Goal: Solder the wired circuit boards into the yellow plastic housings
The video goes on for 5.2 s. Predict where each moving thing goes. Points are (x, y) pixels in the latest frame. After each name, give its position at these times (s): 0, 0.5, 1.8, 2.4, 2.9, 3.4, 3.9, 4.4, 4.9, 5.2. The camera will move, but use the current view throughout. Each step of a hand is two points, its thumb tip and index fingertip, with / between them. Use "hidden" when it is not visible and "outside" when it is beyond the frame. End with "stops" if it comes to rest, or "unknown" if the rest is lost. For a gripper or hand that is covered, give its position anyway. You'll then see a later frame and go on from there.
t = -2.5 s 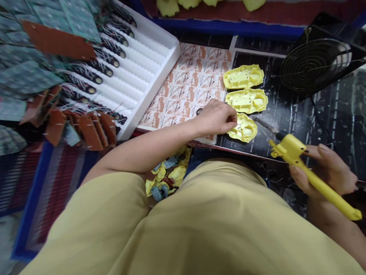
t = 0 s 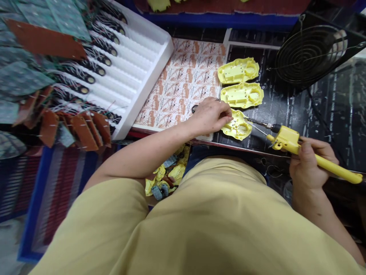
yellow soldering iron: (299, 148) (297, 158) hidden (267, 93) (263, 91) (309, 117) (296, 143) (289, 139) (300, 140) (300, 142)
yellow plastic housing: (242, 95) (242, 95) (242, 95) (244, 97) (242, 99) (245, 111) stops
left hand: (227, 118)/(228, 119) (228, 124)/(227, 125) (226, 125)/(226, 128) (130, 106)/(122, 101) outside/(32, 63) (232, 100)/(236, 103) (233, 107)/(237, 109) (233, 107)/(237, 109) (237, 106)/(239, 107) (237, 105)/(239, 107)
right hand: (300, 143)/(300, 140) (289, 156)/(299, 155) unknown

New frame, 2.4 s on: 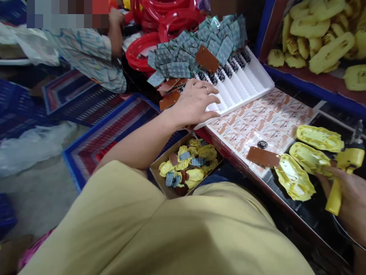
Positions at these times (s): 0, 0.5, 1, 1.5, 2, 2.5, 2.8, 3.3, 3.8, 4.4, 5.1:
yellow soldering iron: (342, 172) (339, 168) outside outside (358, 236) outside outside (350, 240) (365, 249) (361, 249) outside
yellow plastic housing: (311, 159) (309, 160) (309, 172) stops
left hand: (223, 115)/(218, 109) (217, 63)/(209, 76) (303, 157)/(303, 160) (295, 161)/(297, 164) (296, 161)/(296, 164) (300, 163)/(300, 164) (302, 162)/(301, 165) (296, 165)/(293, 167) stops
right hand: (314, 177)/(319, 170) (310, 174)/(315, 167) outside (345, 236)/outside (335, 228)/(352, 237) (354, 233)/outside (349, 237)/outside (323, 227)/(344, 240) (349, 242)/(362, 251) (335, 233)/(354, 247) (354, 237)/outside

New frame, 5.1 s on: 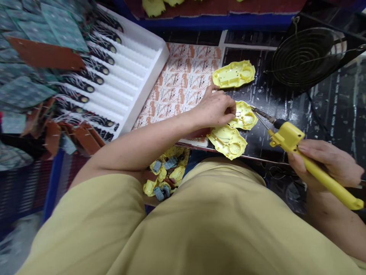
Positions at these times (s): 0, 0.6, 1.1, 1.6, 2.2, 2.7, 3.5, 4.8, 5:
yellow soldering iron: (297, 151) (302, 148) (268, 118) (280, 130) (279, 128) (273, 132) (257, 145) (290, 139) (289, 135)
yellow plastic housing: (242, 115) (242, 115) (234, 115) (234, 118) stops
yellow plastic housing: (234, 74) (234, 74) (231, 88) stops
green wired circuit board: hidden hidden hidden hidden hidden (111, 145) (222, 148) (187, 111) (197, 100)
left hand: (230, 116)/(231, 118) (235, 97)/(233, 100) (220, 95)/(229, 79) (200, 138)/(211, 136) (121, 127)/(123, 122) (35, 108)/(98, 111) (203, 156)/(215, 150) (227, 86)/(223, 89) (220, 82)/(225, 81)
right hand: (282, 150)/(291, 154) (279, 162)/(303, 133) (251, 126)/(253, 125) (257, 125)/(261, 121) (260, 127)/(260, 124) unknown

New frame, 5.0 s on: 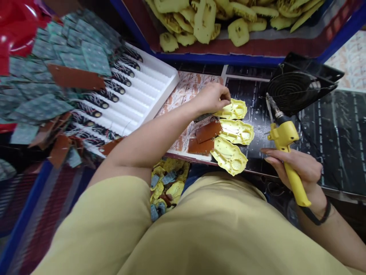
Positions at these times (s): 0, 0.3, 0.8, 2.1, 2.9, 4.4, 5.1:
yellow soldering iron: (286, 150) (313, 146) (298, 147) (284, 147) (307, 145) (308, 151) (317, 159)
yellow plastic housing: (236, 131) (236, 131) (236, 131) (236, 131) (236, 131) (236, 131) (244, 143)
yellow plastic housing: (231, 109) (231, 109) (231, 109) (231, 109) (231, 109) (248, 119) (244, 115)
green wired circuit board: (202, 118) hidden hidden (216, 121) (217, 121) hidden (219, 114)
left hand: (223, 104)/(227, 103) (228, 111)/(232, 112) (236, 117)/(240, 119) (235, 119)/(237, 119) (236, 115)/(239, 115) (244, 124)/(247, 123) (243, 149)/(245, 137)
right hand: (264, 158)/(264, 154) (299, 161)/(330, 126) (287, 149)/(310, 129) (272, 148)/(281, 152) (302, 138)/(307, 133) (297, 150)/(319, 134) (306, 157)/(330, 143)

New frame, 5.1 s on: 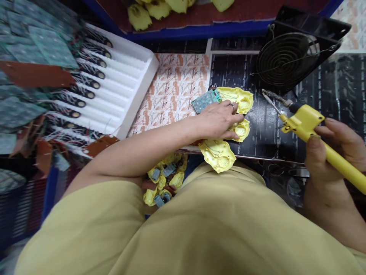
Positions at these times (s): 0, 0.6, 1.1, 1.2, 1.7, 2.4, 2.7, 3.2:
yellow soldering iron: (313, 138) (311, 143) (307, 142) (307, 141) (311, 142) (308, 142) (311, 144) (318, 146)
yellow plastic housing: (217, 154) (217, 154) (217, 154) (217, 154) (217, 154) (219, 150) (215, 141) (219, 136)
yellow plastic housing: (236, 129) (234, 125) (235, 125) (235, 125) (228, 119) (236, 122) (243, 120) (245, 123)
yellow plastic housing: (236, 99) (236, 99) (236, 99) (236, 99) (236, 99) (236, 99) (235, 90) (235, 89)
brown wired circuit board: (189, 138) (189, 138) (189, 138) (189, 138) (189, 138) (199, 133) (208, 120) (209, 111)
brown wired circuit board: (197, 124) (197, 124) (197, 124) (197, 124) (197, 124) (205, 121) (211, 111) (209, 107)
green wired circuit board: (206, 101) (206, 101) (206, 101) (206, 101) (209, 94) (208, 103) (213, 95) (221, 95)
left hand: (236, 135)/(238, 122) (232, 128)/(235, 117) (233, 129)/(237, 118) (232, 130)/(236, 119) (219, 103)/(225, 81) (199, 139)/(208, 105) (205, 128)/(214, 93) (212, 118)/(213, 110)
right hand: (301, 137)/(328, 120) (300, 142)/(325, 126) (296, 141)/(317, 124) (296, 140)/(317, 124) (298, 142)/(326, 126) (298, 144)/(318, 129) (301, 144)/(316, 131) (309, 145)/(328, 132)

